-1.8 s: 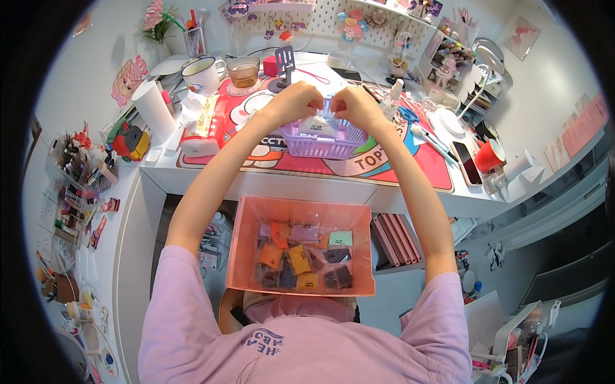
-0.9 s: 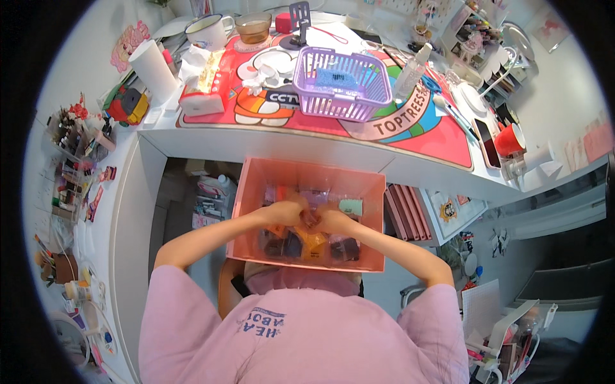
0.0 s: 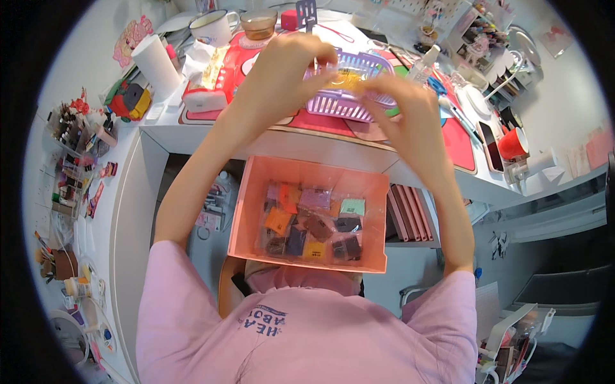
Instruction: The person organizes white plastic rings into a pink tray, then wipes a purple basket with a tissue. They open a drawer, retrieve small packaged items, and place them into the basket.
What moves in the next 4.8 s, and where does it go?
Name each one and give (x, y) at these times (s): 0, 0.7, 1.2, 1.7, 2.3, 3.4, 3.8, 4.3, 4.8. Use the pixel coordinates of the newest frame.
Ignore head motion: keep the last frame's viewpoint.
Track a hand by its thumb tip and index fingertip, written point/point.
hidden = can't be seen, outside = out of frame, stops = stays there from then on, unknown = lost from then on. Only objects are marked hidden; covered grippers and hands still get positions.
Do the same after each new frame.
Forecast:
lilac bead packet: (314, 199) (314, 202) (364, 57) (344, 88) (344, 88) hidden hidden hidden hidden
amber orange bead packet: (332, 207) (332, 207) (332, 207) (332, 207) (323, 206) (351, 83) (351, 83) (351, 83) hidden
light peach bead packet: hidden hidden (305, 198) (305, 198) (305, 198) (305, 198) (311, 198) (354, 131) (351, 82)
left hand: (334, 76)/(328, 64) (304, 205)/(314, 191) (347, 47)/(340, 42) (322, 66)/(321, 51) (315, 212)/(320, 202) (287, 177)/(293, 162) (299, 206)/(304, 195) (334, 130)/(333, 119) (340, 55)/(341, 38)
right hand: (363, 107)/(361, 96) (320, 216)/(322, 203) (392, 52)/(388, 45) (383, 98)/(382, 75) (328, 214)/(331, 206) (348, 190)/(347, 181) (307, 203)/(313, 194) (372, 136)/(366, 129) (381, 70)/(387, 53)

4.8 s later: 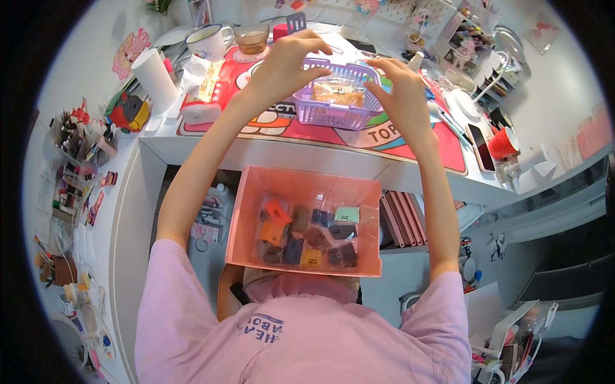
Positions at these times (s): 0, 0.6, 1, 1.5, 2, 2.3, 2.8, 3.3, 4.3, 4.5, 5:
neon red-orange bead packet: (278, 211) (280, 214) (281, 217) (322, 142) (334, 95) stops
lavender bead packet: (271, 198) (271, 198) (271, 198) (271, 198) (271, 198) (271, 198) (279, 210) (344, 55) (319, 77) stops
bright orange bead packet: (272, 231) (272, 231) (272, 231) (272, 231) (272, 231) (272, 231) (272, 231) (272, 231) (275, 236) (278, 222) (346, 50)
left hand: (329, 68)/(329, 52) (275, 205)/(280, 202) (283, 206)/(286, 203) (305, 154)/(308, 134) (326, 78)/(327, 61) (274, 190)/(275, 181) (274, 210)/(278, 204) (332, 41)/(336, 34) (265, 233)/(274, 225) (271, 222)/(277, 213) (336, 36)/(331, 34)
right hand: (368, 81)/(373, 64) (281, 219)/(284, 204) (280, 227)/(289, 213) (352, 144)/(349, 138) (368, 86)/(373, 74) (304, 190)/(303, 181) (286, 214)/(289, 213) (372, 51)/(370, 52) (277, 226)/(279, 216) (291, 219)/(289, 211) (364, 36)/(365, 32)

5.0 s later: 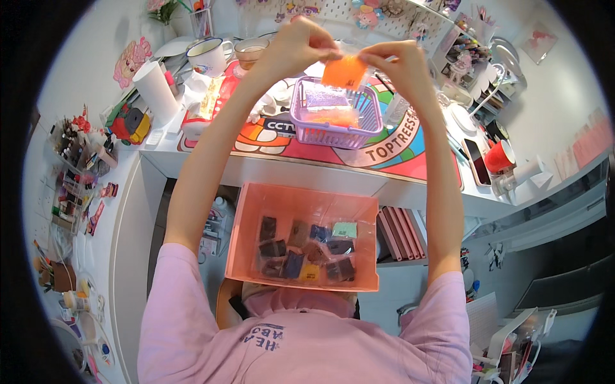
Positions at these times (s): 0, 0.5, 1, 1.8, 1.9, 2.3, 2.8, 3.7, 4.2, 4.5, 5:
bright orange bead packet: (344, 73) (342, 95) (342, 95) hidden hidden hidden hidden hidden hidden hidden hidden
bronze-gray bead packet: (298, 233) (298, 233) (298, 237) (342, 96) (320, 102) (320, 102) (320, 102) (320, 102) (320, 102) (320, 102) hidden
reddish-brown bead packet: (314, 252) (314, 252) (314, 252) (314, 252) (314, 252) (317, 252) (327, 209) (344, 98) stops
navy blue bead packet: (292, 265) (292, 265) (292, 265) (292, 265) (292, 265) (292, 265) (292, 265) (292, 265) (296, 262) (333, 182) (343, 102)
left hand: (335, 58)/(330, 55) (316, 163)/(318, 150) (301, 241)/(301, 232) (334, 91)/(332, 63) (324, 115)/(327, 93) (306, 259)/(305, 248) (316, 209)/(316, 205) (291, 237)/(291, 222) (289, 264)/(290, 252) (308, 189)/(319, 179) (330, 104)/(324, 97)
right hand: (362, 58)/(363, 54) (348, 158)/(345, 143) (300, 229)/(303, 222) (365, 95)/(370, 85) (376, 111)/(383, 92) (325, 251)/(325, 239) (339, 214)/(340, 203) (325, 223)/(323, 213) (303, 259)/(303, 249) (345, 187)/(346, 177) (361, 111)/(368, 110)

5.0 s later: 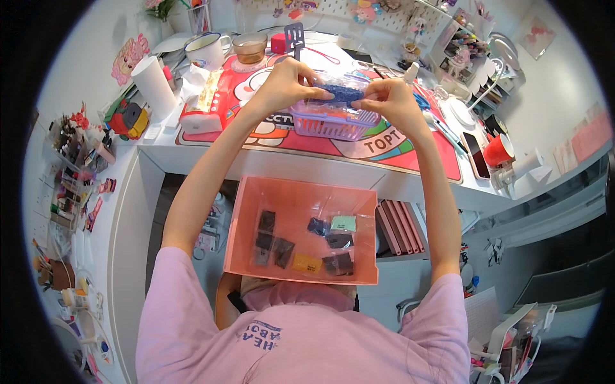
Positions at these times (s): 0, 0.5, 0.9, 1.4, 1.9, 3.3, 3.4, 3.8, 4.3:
dark gray bead packet: (283, 252) (283, 252) (287, 253) (391, 95) (368, 97) (367, 105) stops
black bead packet: (264, 241) (264, 241) (264, 241) (264, 241) (264, 241) (360, 64) (360, 64) (341, 87) (341, 87)
left hand: (325, 97)/(319, 90) (293, 215)/(294, 205) (280, 257)/(287, 244) (382, 92)/(389, 76) (365, 81)/(380, 57) (316, 73)/(358, 61) (313, 69)/(358, 57) (303, 90)/(327, 79) (266, 222)/(268, 217)
right hand: (356, 103)/(363, 102) (312, 228)/(314, 217) (290, 256)/(292, 245) (413, 92)/(415, 93) (375, 80)/(379, 81) (378, 66)/(375, 60) (377, 63)/(375, 57) (370, 83)/(374, 68) (273, 232)/(271, 225)

